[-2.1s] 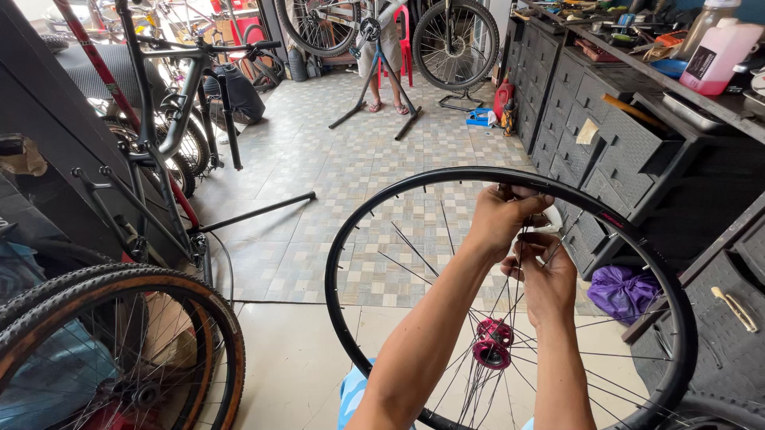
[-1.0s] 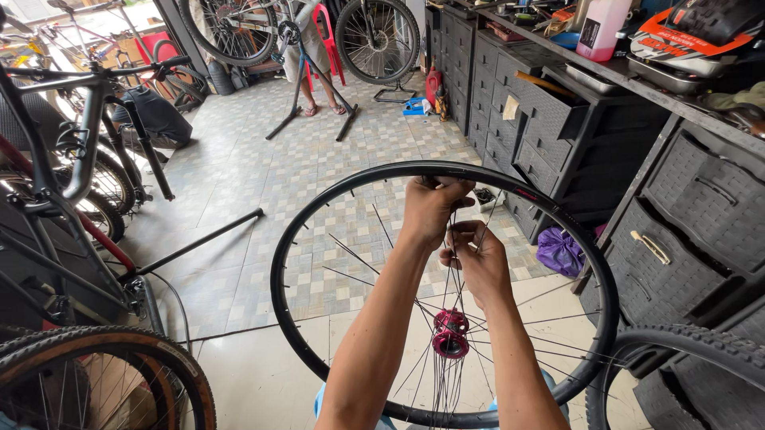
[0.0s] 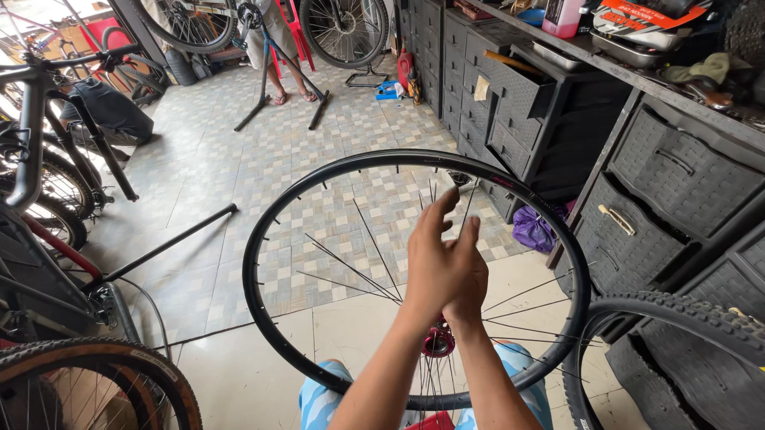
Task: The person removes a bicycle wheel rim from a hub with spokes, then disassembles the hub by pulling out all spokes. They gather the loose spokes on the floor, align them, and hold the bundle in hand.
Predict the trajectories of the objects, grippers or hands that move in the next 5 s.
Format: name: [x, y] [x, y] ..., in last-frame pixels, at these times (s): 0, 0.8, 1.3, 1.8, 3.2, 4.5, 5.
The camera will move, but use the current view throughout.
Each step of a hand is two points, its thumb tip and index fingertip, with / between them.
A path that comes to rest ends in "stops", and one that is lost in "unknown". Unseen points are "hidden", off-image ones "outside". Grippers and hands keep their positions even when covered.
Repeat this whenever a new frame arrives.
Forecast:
red wheel hub with spokes: [438, 339] [423, 303] [428, 305] [426, 310] [403, 314] [402, 323] [404, 329]
left hand: [472, 222]/[456, 194] [472, 181]/[476, 187] [475, 186]/[477, 189] [472, 202]/[471, 196] [444, 261]/[451, 253] stops
right hand: [464, 249]/[451, 262] [439, 243]/[441, 234] [442, 244]/[440, 236] [458, 248]/[455, 234] [494, 197]/[485, 201] [487, 195]/[482, 195] [480, 191]/[474, 194]

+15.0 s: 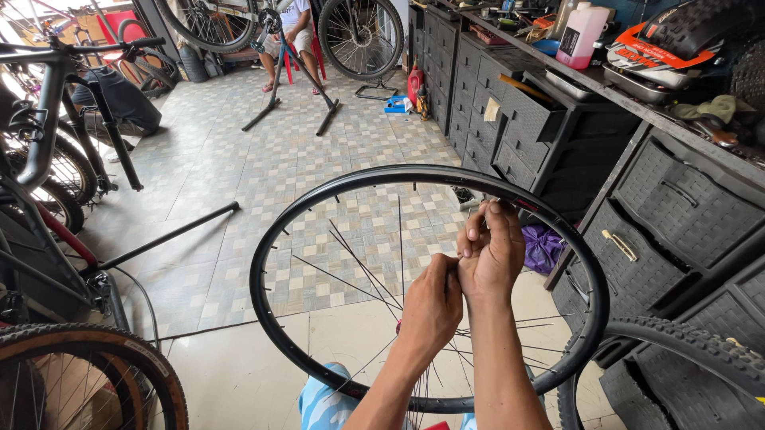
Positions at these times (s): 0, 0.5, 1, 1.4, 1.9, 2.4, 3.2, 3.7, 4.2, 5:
black bicycle wheel rim: [429, 288] [429, 288] [428, 287] [429, 288] [429, 288] [428, 288] [442, 288] [560, 252] [749, 326] outside
red wheel hub with spokes: [405, 328] [405, 328] [404, 325] [404, 327] [404, 328] [404, 330] [396, 334] [408, 326] [454, 311] [439, 318]
left hand: [452, 272]/[455, 265] [451, 274]/[454, 267] [450, 275]/[453, 267] [452, 275]/[454, 267] [451, 275]/[453, 267] [452, 275]/[453, 268] [441, 280]/[441, 274] [410, 270]/[414, 262] [420, 248]/[424, 246] [408, 268]/[410, 267]
right hand: [497, 205]/[489, 203] [505, 206]/[490, 208] [509, 209]/[490, 207] [501, 206]/[493, 207] [508, 208]/[488, 208] [504, 204]/[491, 208] [522, 202]/[493, 201] [648, 128]/[606, 123] outside outside

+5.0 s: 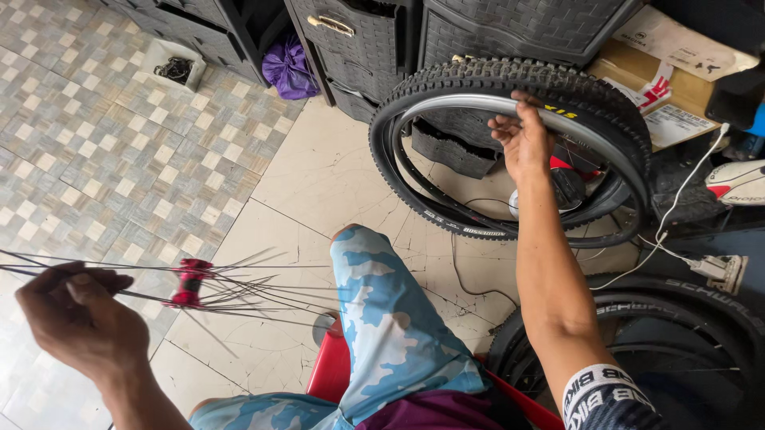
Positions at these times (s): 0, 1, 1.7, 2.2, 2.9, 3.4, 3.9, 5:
black bicycle wheel rim: [516, 165] [533, 162] [489, 180] stops
red wheel hub with spokes: [190, 283] [181, 282] [232, 255] [223, 266] [204, 239] [202, 246] [184, 258] [188, 254]
left hand: [74, 285]/[82, 277] [104, 249]/[112, 239] [151, 257]/[122, 242] [222, 296]/[216, 288] [209, 264]/[193, 256] [195, 276]/[183, 261] [191, 281]/[173, 274] [182, 274]/[177, 275]
right hand: [522, 104]/[514, 95] [467, 104]/[472, 103] [257, 257]/[256, 245] [250, 269]/[248, 245] [224, 236]/[235, 220] [204, 211]/[218, 217] [203, 273]/[181, 260] [202, 261]/[189, 227]

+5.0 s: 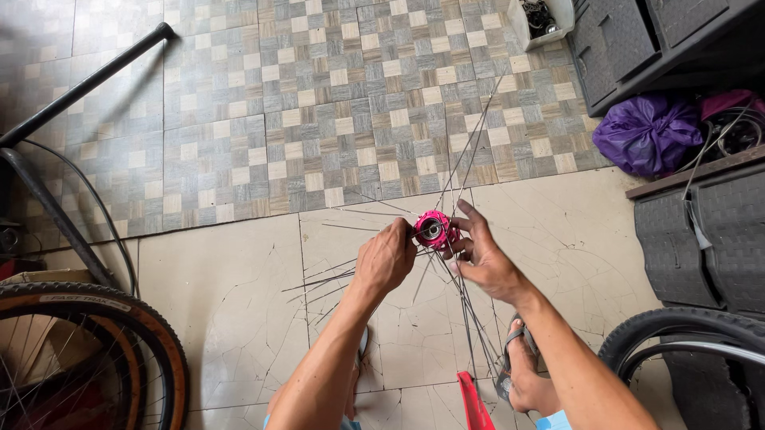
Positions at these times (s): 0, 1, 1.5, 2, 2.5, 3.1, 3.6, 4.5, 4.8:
red wheel hub with spokes: [435, 231] [436, 235] [416, 260] [450, 257] [480, 261] [461, 252] [463, 246] [464, 262] [456, 258]
left hand: [410, 239]/[404, 234] [411, 238]/[405, 240] [370, 239]/[370, 242] [430, 254]/[428, 248] [435, 252]/[408, 201] [412, 262]/[412, 247] [390, 255]/[393, 251] [429, 243]/[426, 237] [421, 233]/[409, 193]
right hand: [450, 262]/[460, 206] [443, 267]/[448, 258] [437, 287]/[432, 274] [437, 267]/[444, 237] [504, 207]/[494, 217] [501, 208]/[490, 219] [507, 208]/[496, 212] [434, 271]/[440, 232] [469, 221]/[466, 239]

